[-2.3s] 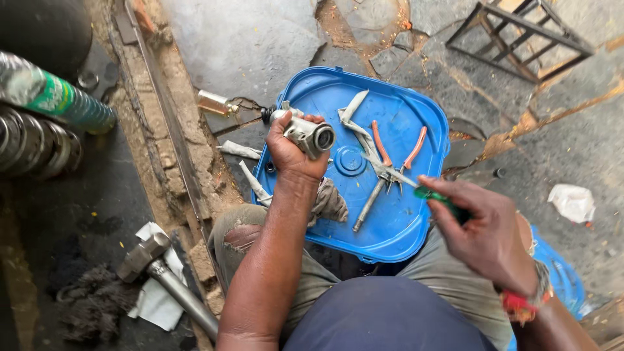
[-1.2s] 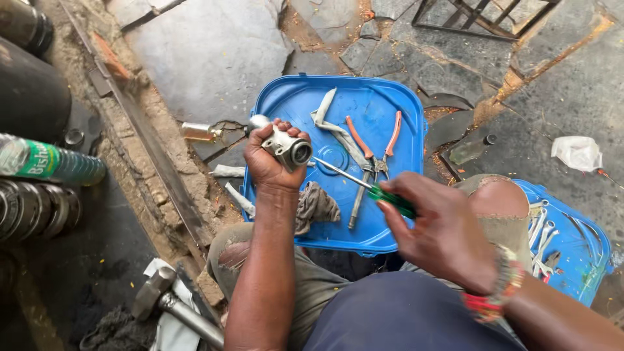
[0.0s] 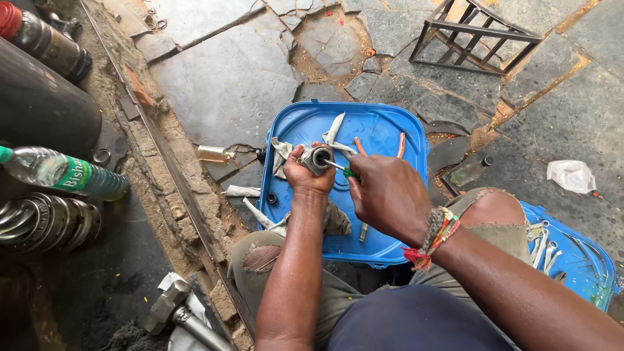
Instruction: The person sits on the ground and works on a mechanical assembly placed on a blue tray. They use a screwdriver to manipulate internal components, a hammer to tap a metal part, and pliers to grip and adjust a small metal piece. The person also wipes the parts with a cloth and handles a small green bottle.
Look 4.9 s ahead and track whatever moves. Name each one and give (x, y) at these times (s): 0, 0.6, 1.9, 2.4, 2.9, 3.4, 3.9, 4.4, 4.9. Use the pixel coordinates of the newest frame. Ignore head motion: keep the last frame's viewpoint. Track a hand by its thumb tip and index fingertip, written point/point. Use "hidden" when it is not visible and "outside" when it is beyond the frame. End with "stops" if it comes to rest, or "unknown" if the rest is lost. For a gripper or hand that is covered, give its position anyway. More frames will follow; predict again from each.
green-handled screwdriver: (346, 172) (349, 180) (359, 183) (354, 179) (357, 179) (359, 180) outside (373, 180) (559, 177)
right hand: (349, 183)/(357, 180) (351, 188)/(355, 183) (364, 191)/(368, 186) (360, 189)/(360, 181) (358, 188)/(348, 165) (363, 190)/(362, 176) (522, 206)/(520, 190) (372, 191)/(382, 183) (405, 165)/(409, 158)

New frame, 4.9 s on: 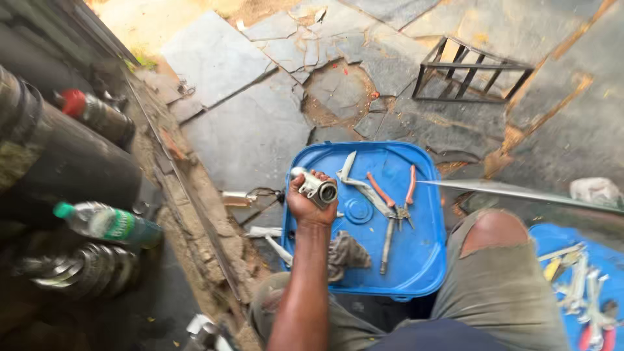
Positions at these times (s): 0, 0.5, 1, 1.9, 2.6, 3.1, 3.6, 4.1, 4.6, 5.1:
silver metal cylinder housing: (315, 187) (316, 187) (311, 191) (315, 183) (328, 184) (320, 183) (316, 189) (317, 184) (321, 183) (294, 203)
green-handled screwdriver: (556, 198) (358, 207) (364, 201) (349, 200) (419, 219) (404, 219) (390, 219) (358, 199) (366, 202) (409, 216)
left hand: (299, 172)/(310, 170) (300, 176)/(310, 175) (299, 181)/(310, 180) (298, 171)/(308, 169) (313, 170)/(324, 169) (306, 174)/(317, 173) (301, 177)/(313, 175) (303, 172)/(315, 171) (305, 171)/(316, 168) (278, 189)/(289, 186)
right hand: (402, 187)/(406, 180) (360, 219)/(367, 210) (363, 211)/(359, 199) (355, 215)/(360, 210) (425, 232)/(439, 225) (349, 206)/(349, 197) (392, 231)/(404, 225) (358, 207)/(363, 196) (369, 212)/(379, 204) (418, 219)/(419, 214)

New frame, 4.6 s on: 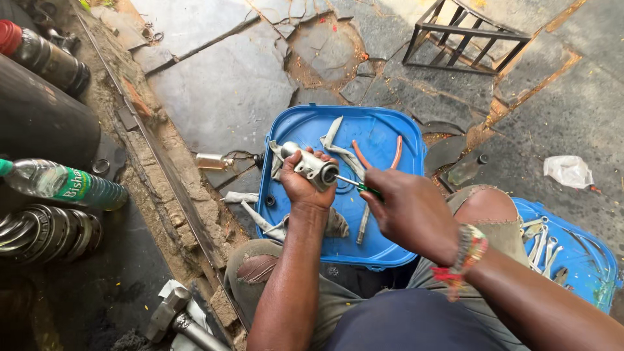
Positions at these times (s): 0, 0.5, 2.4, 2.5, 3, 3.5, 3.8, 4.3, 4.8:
silver metal cylinder housing: (312, 166) (283, 186) (259, 179) (252, 188) (209, 210) (228, 186) (276, 179) (290, 182) (294, 182)
green-handled screwdriver: (359, 185) (399, 199) (349, 209) stops
small black rubber grommet: (270, 201) (270, 201) (270, 201) (270, 201) (272, 187) (273, 173) (274, 165) (273, 156) (273, 163)
left hand: (295, 153)/(307, 150) (267, 172)/(278, 168) (242, 173)/(253, 170) (235, 182)/(247, 179) (195, 204)/(206, 202) (232, 174)/(232, 176) (267, 166)/(275, 165) (288, 168)/(289, 166) (291, 168)/(293, 165)
right hand: (364, 196)/(373, 188) (410, 202)/(411, 197) (452, 125)/(449, 117) (382, 150)/(378, 147) (279, 199)/(278, 191) (333, 184)/(345, 188) (346, 172)/(342, 173) (343, 169)/(334, 171) (337, 180)/(334, 176)

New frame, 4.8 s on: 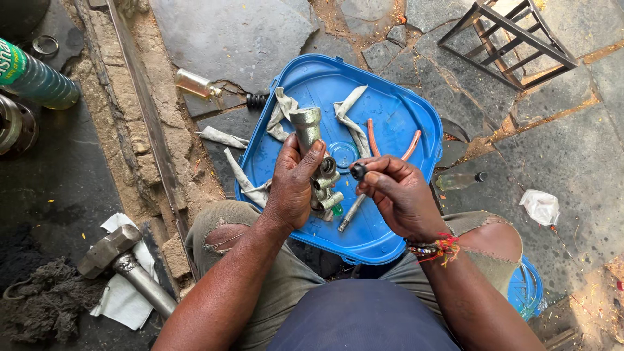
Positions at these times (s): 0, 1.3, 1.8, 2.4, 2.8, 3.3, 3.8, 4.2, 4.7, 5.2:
silver metal cylinder housing: (316, 161) (326, 161) (331, 162) (334, 157) (335, 158) (333, 159) (345, 163) (341, 161) (344, 160) (350, 161)
left hand: (320, 142)/(319, 137) (338, 161)/(333, 140) (339, 160)/(342, 148) (342, 163)/(342, 143) (340, 161)/(341, 141) (353, 172)/(340, 153) (350, 159)/(347, 150) (351, 160)/(345, 147) (362, 178)/(342, 147) (361, 183)/(348, 147)
right hand: (371, 177)/(368, 169) (358, 174)/(354, 166) (358, 178)/(357, 171) (351, 177)/(365, 169) (357, 176)/(361, 159) (378, 149)/(367, 166) (369, 137)/(365, 161) (367, 139)/(365, 161) (370, 146)/(368, 171) (396, 120)/(350, 133)

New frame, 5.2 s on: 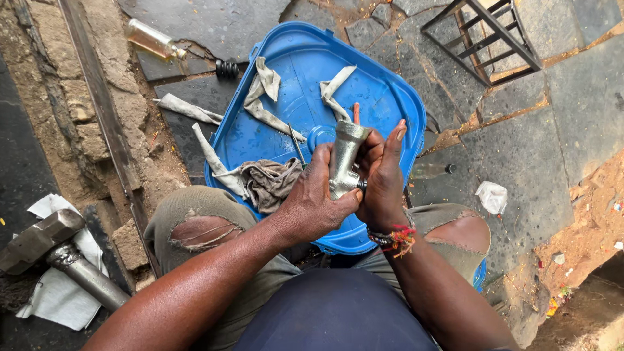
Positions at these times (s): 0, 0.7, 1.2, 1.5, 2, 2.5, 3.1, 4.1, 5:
silver metal cylinder housing: (345, 168) (337, 174) (330, 165) (332, 166) (322, 166) (326, 168) (331, 184) (330, 184) (328, 188)
small black rubber grommet: (362, 183) (352, 190) (349, 176) (355, 175) (347, 175) (348, 177) (353, 197) (351, 195) (345, 200)
left hand: (357, 194)/(344, 150) (343, 189)/(339, 143) (341, 171)/(333, 127) (343, 173)/(338, 141) (332, 167)/(331, 148) (337, 173)/(333, 146) (343, 190)/(342, 172) (342, 197)/(342, 170) (340, 207)/(342, 172)
right hand: (403, 128)/(346, 134) (382, 129)/(322, 141) (371, 105)/(311, 128) (383, 106)/(315, 129) (352, 186)/(341, 167) (351, 193)/(351, 167) (352, 210)/(354, 189) (359, 202)/(360, 190) (351, 204)/(356, 199)

